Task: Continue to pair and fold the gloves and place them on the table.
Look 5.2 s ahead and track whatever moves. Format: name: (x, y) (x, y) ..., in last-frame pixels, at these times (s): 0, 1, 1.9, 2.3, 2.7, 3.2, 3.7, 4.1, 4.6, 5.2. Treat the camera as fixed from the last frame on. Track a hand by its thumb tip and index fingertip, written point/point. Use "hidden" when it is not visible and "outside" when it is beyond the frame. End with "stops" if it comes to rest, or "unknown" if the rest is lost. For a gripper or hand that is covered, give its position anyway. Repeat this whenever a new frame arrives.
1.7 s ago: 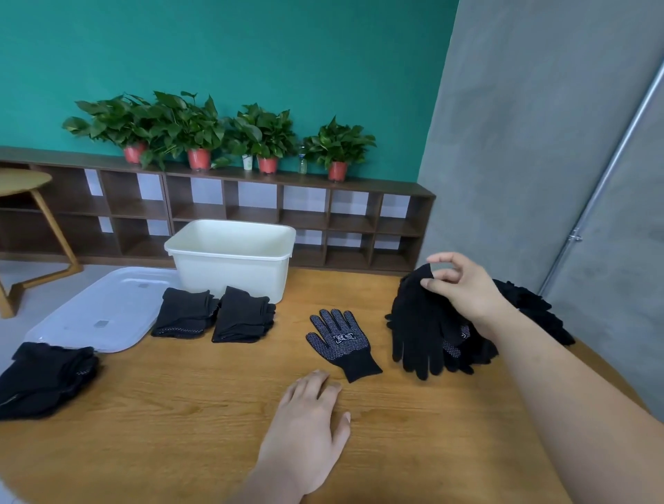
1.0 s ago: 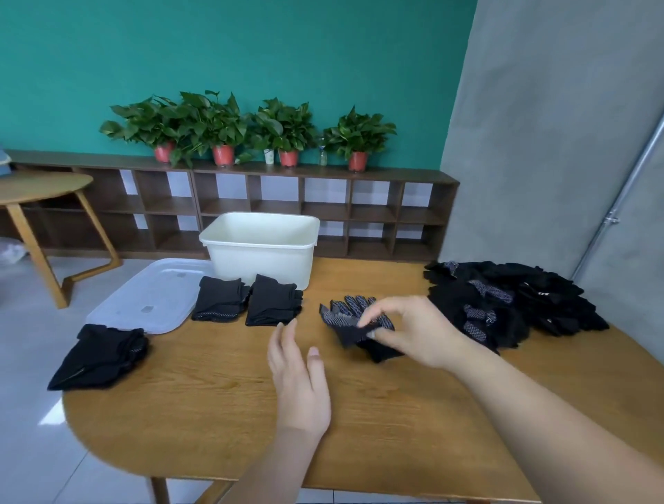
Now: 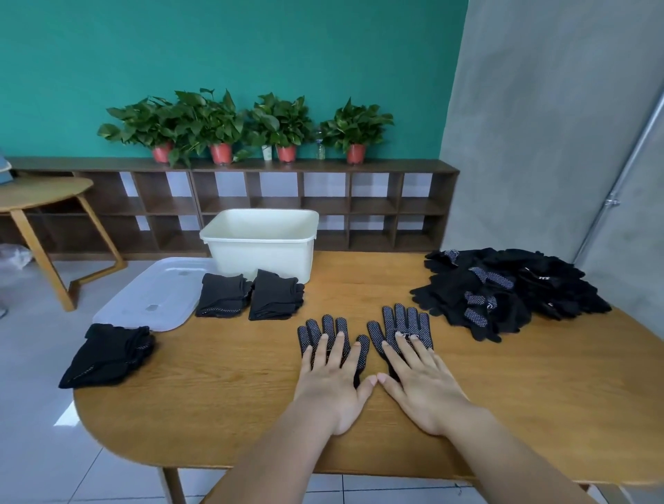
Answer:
black dotted work glove: (332, 341) (319, 357) (333, 364) (345, 375) (348, 379) (366, 383) (430, 373) (418, 293) (393, 348) (394, 353)
black dotted work glove: (403, 333) (404, 368) (417, 376) (388, 398) (388, 398) (388, 398) (388, 398) (388, 398) (388, 398) hidden
left hand: (374, 372)/(356, 338) (349, 396)/(351, 388) (359, 389)/(359, 389) (360, 393)/(365, 374) (359, 390)/(357, 364) (364, 383)/(354, 355) (370, 388)/(360, 360) (380, 395)/(377, 366) (383, 398)/(379, 373) (382, 400)/(378, 373)
right hand: (381, 373)/(386, 339) (395, 403)/(386, 389) (392, 401)/(390, 391) (387, 420)/(390, 412) (380, 417)/(388, 414) (405, 382)/(406, 376) (436, 310)/(420, 282) (428, 283)/(420, 267) (403, 371)/(397, 362) (400, 405)/(391, 396)

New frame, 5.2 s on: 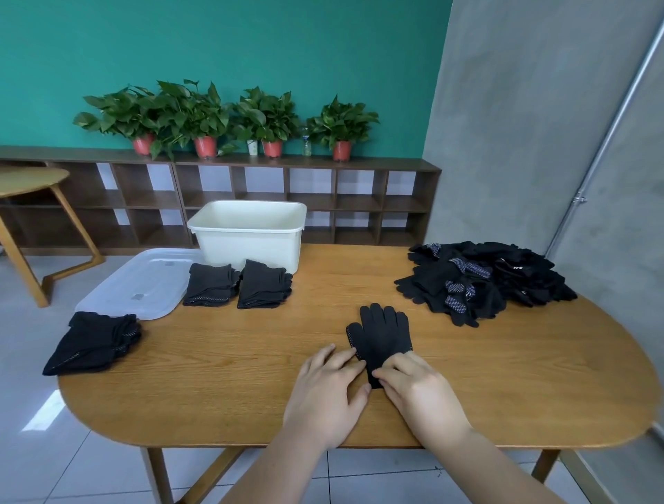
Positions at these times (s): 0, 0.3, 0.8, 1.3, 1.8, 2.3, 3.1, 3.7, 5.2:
black dotted work glove: (380, 337) (379, 336) (378, 341) (371, 351) (364, 344) (374, 348) (375, 350) (376, 354) (382, 349)
black dotted work glove: hidden hidden hidden hidden hidden hidden (397, 437) (401, 437) (402, 382)
left hand: (369, 379)/(364, 355) (369, 380)/(361, 349) (369, 381)/(370, 356) (369, 382)/(370, 359) (358, 364)/(352, 329) (370, 372)/(358, 342) (361, 383)/(362, 381) (360, 387)/(367, 361) (375, 386)/(368, 348)
right hand: (384, 385)/(377, 376) (385, 374)/(374, 363) (383, 365)/(391, 341) (363, 329)/(373, 308) (356, 324)/(372, 302) (389, 368)/(396, 335) (386, 395)/(389, 389) (393, 385)/(394, 382) (394, 343)/(404, 320)

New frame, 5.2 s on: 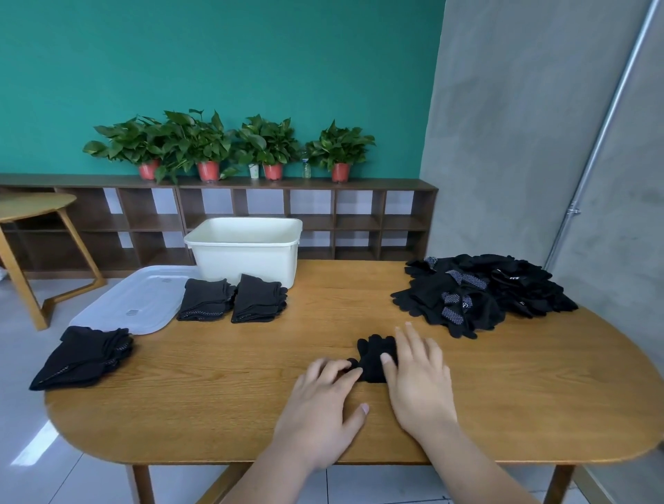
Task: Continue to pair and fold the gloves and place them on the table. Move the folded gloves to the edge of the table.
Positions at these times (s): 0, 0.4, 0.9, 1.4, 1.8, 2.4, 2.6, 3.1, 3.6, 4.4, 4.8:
black dotted work glove: (376, 360) (372, 359) (368, 354) (339, 372) (285, 376) (199, 383) (190, 378) (172, 352) (183, 344) (174, 348) (174, 348)
black dotted work glove: (376, 369) (373, 368) (369, 362) (341, 378) (285, 381) (197, 388) (188, 383) (170, 354) (181, 346) (171, 350) (171, 350)
left hand: (368, 398)/(361, 358) (368, 398)/(366, 355) (368, 397)/(372, 363) (323, 383)/(328, 371) (264, 383)/(264, 380) (156, 388)/(171, 375) (136, 391)/(152, 367) (187, 374)/(171, 350) (188, 368)/(181, 348) (219, 375)/(210, 369) (334, 379)/(329, 356)
right hand: (388, 353)/(399, 331) (389, 354)/(390, 331) (387, 362)/(381, 350) (364, 383)/(351, 371) (290, 406)/(288, 375) (200, 418)/(198, 376) (207, 407)/(207, 367) (215, 402)/(220, 373) (218, 401)/(222, 372) (284, 374)/(288, 350) (386, 362)/(394, 338)

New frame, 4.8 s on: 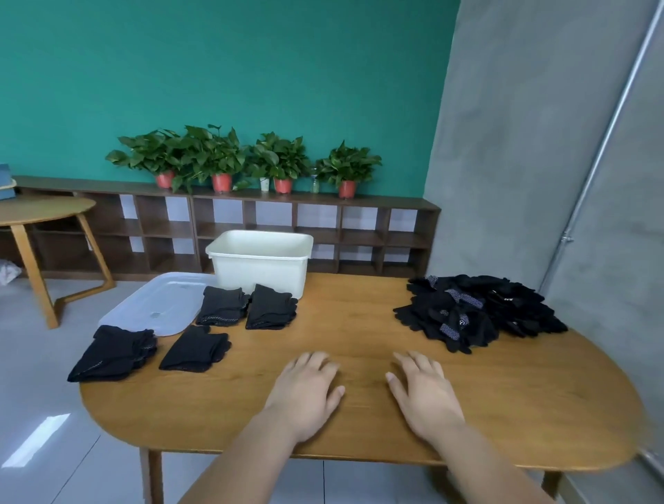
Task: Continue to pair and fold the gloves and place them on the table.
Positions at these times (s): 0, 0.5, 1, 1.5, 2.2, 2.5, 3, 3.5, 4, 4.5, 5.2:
small bunch of black gloves: (447, 318) (447, 318) (445, 314) (433, 323) (414, 323) (421, 325) stops
black dotted work glove: hidden hidden (428, 280) (428, 280) (428, 280) (428, 280) (423, 280) (397, 259) (348, 346) (347, 351) (333, 327)
left hand: (343, 383)/(338, 363) (390, 371)/(382, 348) (391, 367)/(380, 342) (387, 367)/(375, 343) (393, 360)/(385, 331) (395, 337)/(387, 307) (397, 337)/(386, 304) (379, 343)/(373, 328) (328, 374)/(335, 348) (325, 349)/(333, 344) (332, 346)/(335, 343)
right hand: (390, 371)/(398, 350) (438, 358)/(445, 336) (425, 322)/(442, 310) (408, 338)/(422, 321) (418, 323)/(425, 304) (418, 290)/(427, 284) (420, 284)/(430, 279) (412, 248)/(405, 242) (386, 366)/(381, 364) (397, 375)/(393, 369) (394, 378)/(392, 371)

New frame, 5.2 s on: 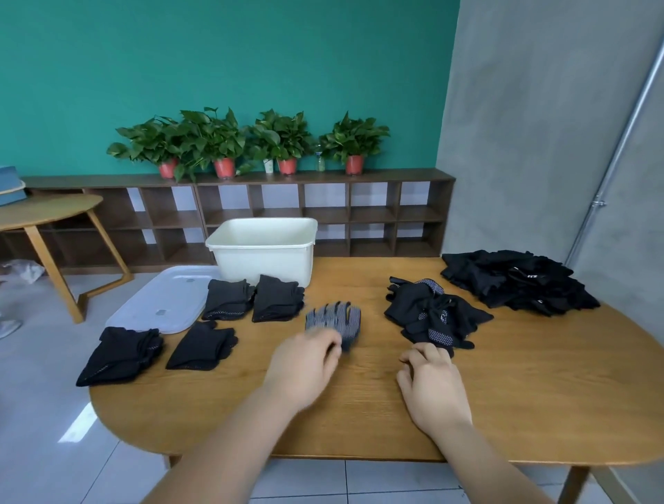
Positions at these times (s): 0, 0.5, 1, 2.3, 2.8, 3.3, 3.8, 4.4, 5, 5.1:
black dotted work glove: (334, 324) (328, 338) (313, 341) (313, 341) (313, 341) (313, 341) (313, 341) (309, 341) (307, 348) (304, 354)
black dotted work glove: hidden (412, 304) (406, 293) (382, 355) (389, 362) (374, 356) (381, 284) (367, 356) (381, 355) (382, 360)
left hand: (338, 341)/(341, 336) (343, 374)/(342, 361) (342, 371)/(341, 358) (330, 372)/(330, 371) (331, 372)/(331, 367) (330, 372)/(330, 369) (329, 372)/(331, 370) (333, 372)/(332, 360) (347, 383)/(338, 348) (347, 390)/(336, 354)
right hand: (406, 368)/(405, 361) (414, 348)/(424, 342) (401, 308)/(401, 304) (398, 377)/(393, 367) (427, 345)/(428, 327) (384, 381)/(380, 375) (395, 254)/(389, 255) (366, 353)/(370, 330) (360, 377)/(369, 345) (362, 382)/(370, 349)

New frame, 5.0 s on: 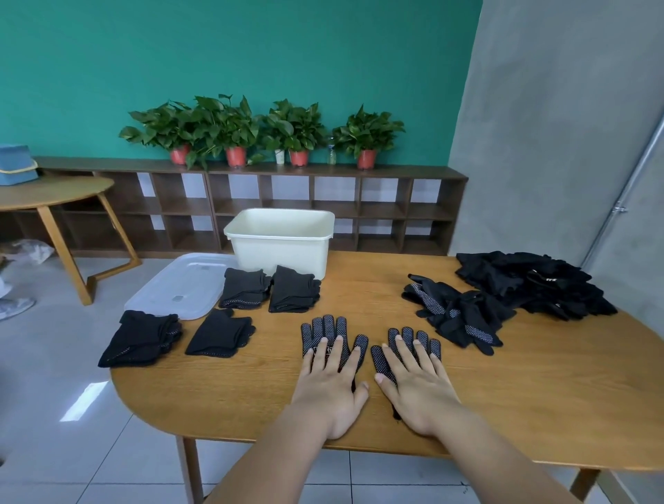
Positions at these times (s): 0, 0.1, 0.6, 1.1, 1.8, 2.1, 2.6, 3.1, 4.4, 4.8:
black dotted work glove: (332, 341) (329, 347) (326, 360) (327, 366) (331, 369) (336, 368) (363, 384) (419, 386) (406, 365) (406, 367)
black dotted work glove: (405, 351) (407, 357) (410, 369) (411, 381) (411, 385) (417, 393) (412, 416) (412, 416) hidden hidden
left hand: (365, 377)/(356, 342) (366, 384)/(354, 348) (369, 392)/(358, 354) (357, 385)/(353, 358) (343, 390)/(345, 393) (349, 380)/(354, 384) (367, 380)/(364, 361) (374, 382)/(364, 358) (394, 398)/(374, 364) (394, 398)/(373, 360)
right hand: (379, 372)/(386, 341) (381, 377)/(389, 345) (376, 397)/(381, 359) (397, 389)/(394, 366) (402, 390)/(397, 379) (391, 388)/(389, 382) (394, 400)/(397, 399) (426, 321)/(425, 314) (414, 412)/(397, 402) (402, 405)/(397, 401)

